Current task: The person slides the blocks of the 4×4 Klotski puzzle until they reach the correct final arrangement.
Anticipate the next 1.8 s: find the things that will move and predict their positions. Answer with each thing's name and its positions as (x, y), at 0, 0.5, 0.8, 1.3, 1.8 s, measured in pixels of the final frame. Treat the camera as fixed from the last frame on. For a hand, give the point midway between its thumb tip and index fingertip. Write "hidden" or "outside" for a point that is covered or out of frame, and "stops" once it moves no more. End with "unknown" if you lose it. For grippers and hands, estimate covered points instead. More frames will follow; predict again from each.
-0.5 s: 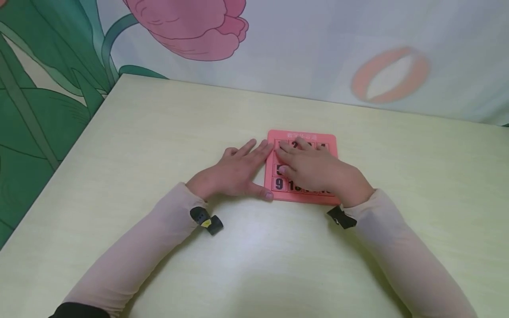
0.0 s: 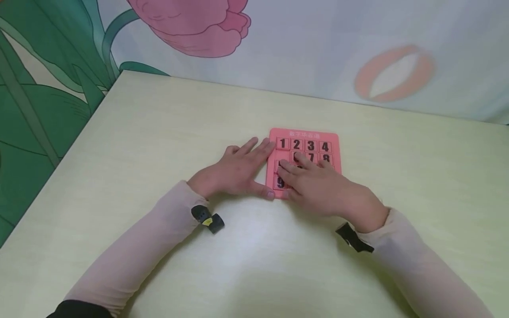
pink number 5 tile: (282, 166) (282, 156) stops
pink number 9 tile: (281, 182) (281, 182) (281, 168) stops
pink number 13 tile: hidden hidden hidden (294, 185) (281, 183)
right hand: (279, 180) (281, 193) (280, 192) (285, 203) (280, 210)

